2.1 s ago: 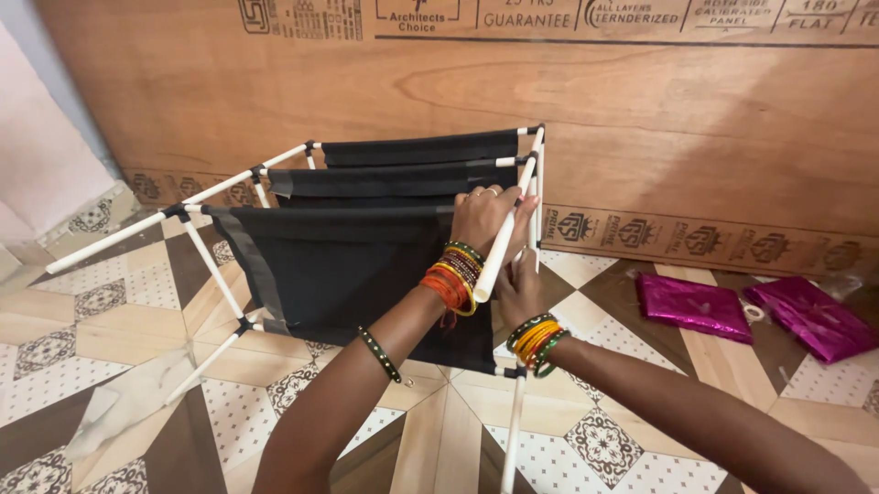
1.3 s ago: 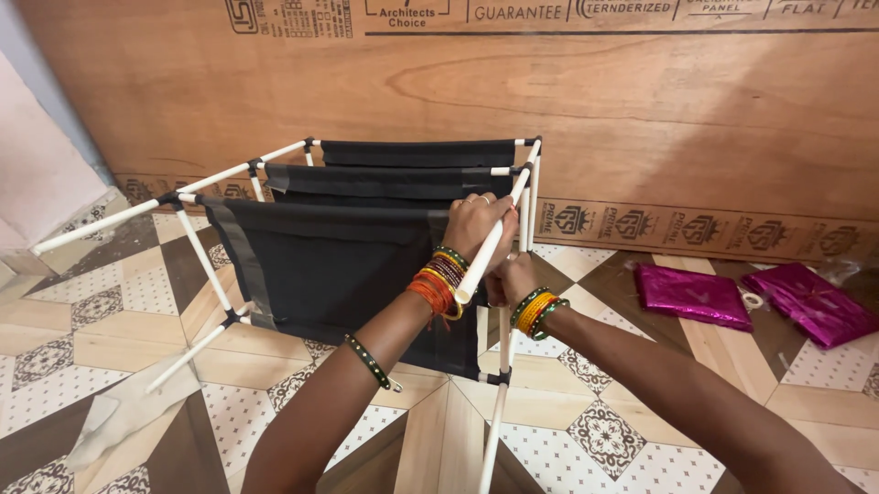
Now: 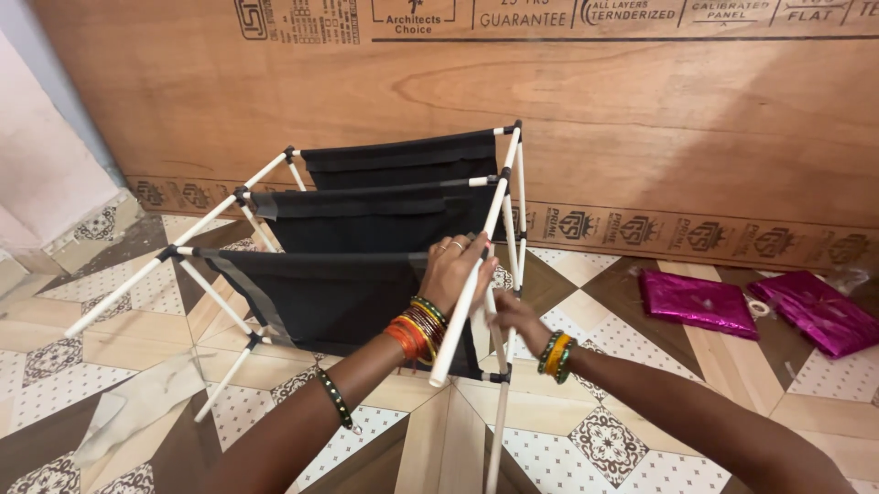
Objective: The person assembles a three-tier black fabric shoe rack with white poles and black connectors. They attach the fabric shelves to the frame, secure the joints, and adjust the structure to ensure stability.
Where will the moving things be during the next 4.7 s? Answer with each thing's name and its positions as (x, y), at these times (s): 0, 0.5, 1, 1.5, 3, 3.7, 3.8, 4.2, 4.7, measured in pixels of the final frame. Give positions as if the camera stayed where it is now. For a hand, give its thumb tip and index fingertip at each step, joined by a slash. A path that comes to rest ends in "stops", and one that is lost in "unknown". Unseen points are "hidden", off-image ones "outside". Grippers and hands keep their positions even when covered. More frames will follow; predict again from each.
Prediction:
black fabric shoe rack with white poles: (374, 254) (388, 256) (385, 261) (388, 258) (396, 247) (375, 252) (377, 251) (373, 249) (366, 250)
left hand: (492, 258)/(486, 232) (502, 269)/(497, 248) (507, 302)/(490, 262) (489, 287)/(488, 255) (464, 226)/(467, 201) (421, 166)/(431, 176) (397, 127)/(411, 142) (336, 108)/(362, 132) (323, 139)/(351, 140)
right hand: (496, 314)/(490, 302) (508, 228)/(524, 220) (521, 224)/(521, 226) (497, 222)/(504, 233) (486, 202)/(509, 198) (467, 178)/(496, 167) (468, 171)/(490, 158) (493, 230)/(503, 242) (485, 229)/(507, 255)

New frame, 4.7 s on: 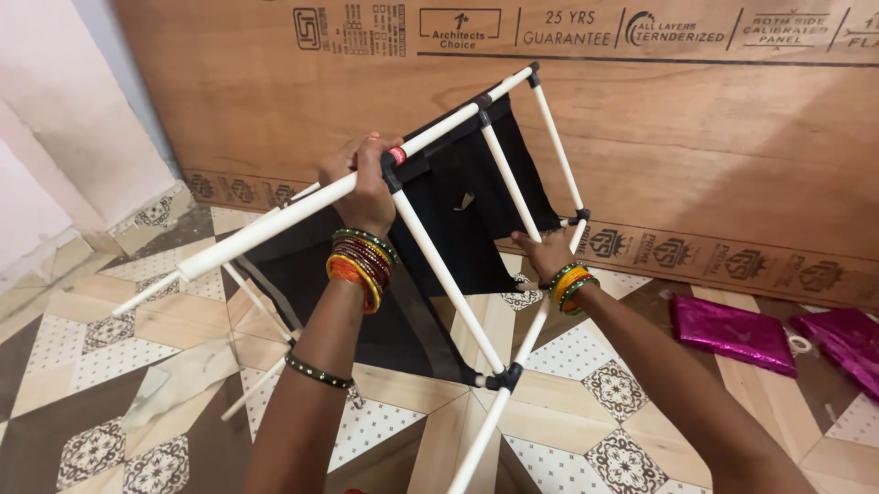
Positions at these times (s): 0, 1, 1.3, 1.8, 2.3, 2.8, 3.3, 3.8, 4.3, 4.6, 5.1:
black fabric shoe rack with white poles: (398, 244) (410, 245) (410, 248) (409, 250) (413, 255) (413, 249) (413, 249) (400, 242) (400, 259) stops
left hand: (371, 135)/(395, 138) (397, 141)/(418, 141) (403, 144)/(422, 147) (430, 157)/(442, 164) (437, 160)/(451, 166) (427, 134)/(447, 145) (417, 143)/(441, 150) (323, 148)/(349, 153) (392, 169)/(407, 182) (359, 177)/(383, 189) (316, 164)/(342, 179)
right hand: (512, 234)/(532, 261) (494, 222)/(514, 231) (492, 208)/(520, 200) (513, 154)/(526, 180) (522, 161)/(526, 194) (531, 207)/(532, 244) (533, 203)/(526, 241) (586, 212)/(593, 219) (542, 199)/(546, 201) (548, 209)/(576, 195) (543, 197)/(549, 224)

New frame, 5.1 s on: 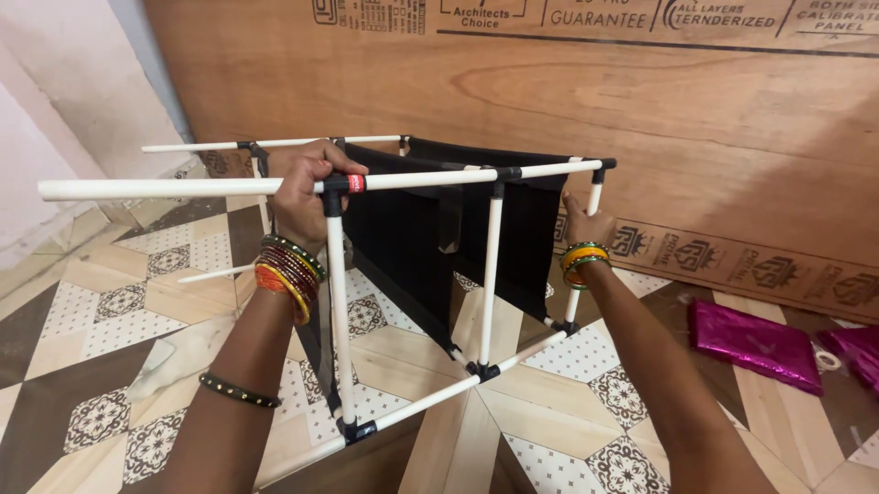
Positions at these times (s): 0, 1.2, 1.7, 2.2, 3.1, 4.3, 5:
black fabric shoe rack with white poles: (412, 254) (425, 250) (425, 253) (423, 255) (431, 255) (457, 244) (471, 259)
left hand: (320, 158)/(349, 176) (335, 142)/(359, 161) (343, 125)/(362, 140) (357, 123)/(370, 129) (384, 131)/(396, 149) (622, 255)/(608, 212) (328, 219)/(299, 230)
right hand: (566, 195)/(572, 224) (596, 164)/(598, 189) (583, 231)/(582, 246) (578, 244)/(584, 275) (606, 178)/(605, 187) (607, 198)/(606, 217) (635, 252)/(644, 276)

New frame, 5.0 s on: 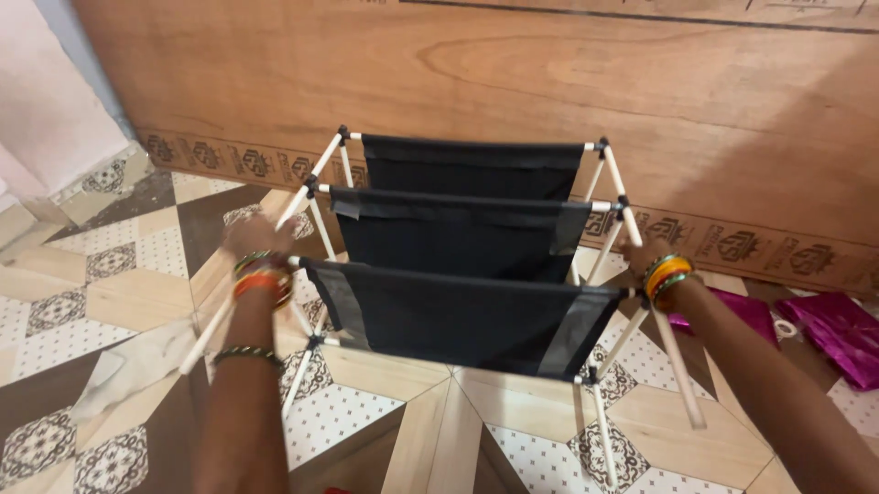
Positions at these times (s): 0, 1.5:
black fabric shoe rack with white poles: (456, 258) (474, 148)
left hand: (300, 220)/(268, 233) (252, 225)/(242, 230)
right hand: (620, 246)/(629, 270) (758, 218)/(713, 238)

